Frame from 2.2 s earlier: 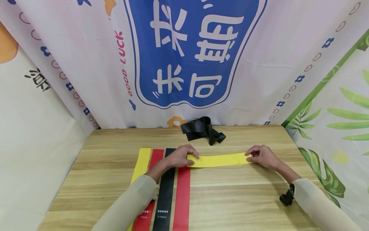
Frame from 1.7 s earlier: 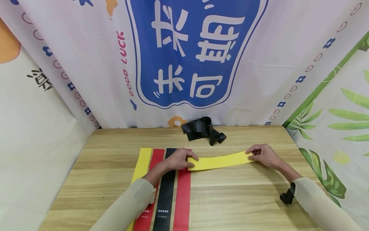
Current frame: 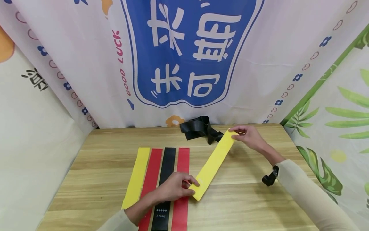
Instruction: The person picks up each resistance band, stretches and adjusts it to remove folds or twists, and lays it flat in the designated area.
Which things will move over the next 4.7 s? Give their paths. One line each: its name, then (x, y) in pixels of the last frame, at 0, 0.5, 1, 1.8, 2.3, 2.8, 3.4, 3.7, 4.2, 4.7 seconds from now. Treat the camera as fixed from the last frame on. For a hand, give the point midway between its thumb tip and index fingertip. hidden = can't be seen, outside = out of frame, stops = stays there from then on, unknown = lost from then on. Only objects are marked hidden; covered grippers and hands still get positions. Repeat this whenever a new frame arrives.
yellow resistance band: (214, 163) (209, 166) (204, 171) (199, 178) (198, 183) stops
left hand: (193, 190) (195, 201) (197, 210) (196, 217) (195, 223) (194, 224) (194, 223) (193, 218) (190, 199) (185, 177)
right hand: (225, 134) (215, 133) (203, 136) (195, 144) (192, 149) (191, 150) (191, 151) (192, 150) (195, 146) (202, 143)

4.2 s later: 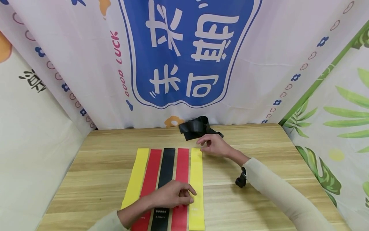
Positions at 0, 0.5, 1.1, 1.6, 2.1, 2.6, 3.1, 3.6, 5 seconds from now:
left hand: (190, 199) (185, 177) (176, 150) (178, 134) (183, 130) (186, 126) (188, 127) (183, 133) (186, 127)
right hand: (194, 147) (201, 144) (209, 140) (209, 138) (207, 138) (207, 139) (209, 140) (211, 141) (223, 146)

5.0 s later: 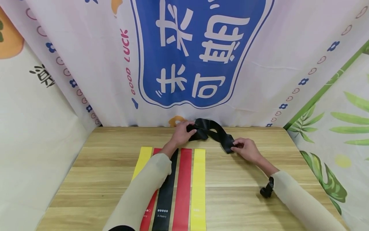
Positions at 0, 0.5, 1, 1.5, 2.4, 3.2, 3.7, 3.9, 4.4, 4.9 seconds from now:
black resistance band: (216, 128) (219, 131) (224, 139) (226, 146) (229, 151) (232, 157) (231, 160) (231, 160) (229, 162) (230, 163)
left hand: (190, 127) (202, 130) (209, 135) (217, 146) (216, 150) (218, 154) (222, 145) (222, 146) (220, 146) (219, 146)
right hand: (227, 147) (228, 153) (231, 160) (232, 165) (240, 171) (242, 178) (241, 178) (241, 178) (238, 174) (233, 165)

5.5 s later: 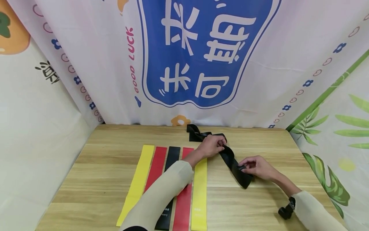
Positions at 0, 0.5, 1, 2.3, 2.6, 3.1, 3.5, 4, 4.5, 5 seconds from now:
left hand: (219, 147) (217, 150) (213, 152) (208, 157) (206, 156) (202, 157) (200, 156) (199, 155) (200, 157) (201, 161)
right hand: (235, 169) (243, 169) (250, 169) (252, 164) (254, 163) (257, 164) (259, 165) (261, 162) (260, 160) (260, 159)

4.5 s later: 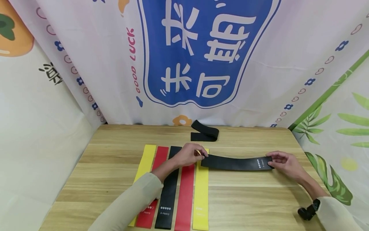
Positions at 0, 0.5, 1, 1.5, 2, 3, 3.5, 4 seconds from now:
black resistance band: (237, 164) (238, 162) (238, 164) (237, 164) (233, 162) (228, 169) (224, 173) (221, 176)
left hand: (201, 157) (202, 161) (204, 166) (204, 173) (204, 180) (209, 197) (213, 206) (215, 211)
right hand: (262, 160) (262, 158) (260, 153) (257, 148) (250, 142) (237, 139) (228, 141) (220, 142)

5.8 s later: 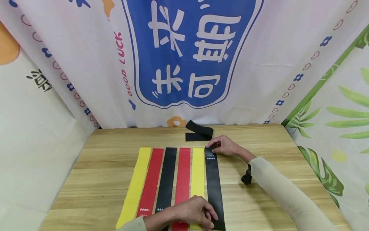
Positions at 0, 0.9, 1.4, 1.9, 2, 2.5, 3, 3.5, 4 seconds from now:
left hand: (210, 223) (207, 211) (197, 172) (188, 144) (187, 142) (185, 138) stops
right hand: (205, 150) (206, 146) (206, 138) (204, 132) (204, 132) (200, 131) (197, 131) (196, 132) (201, 133)

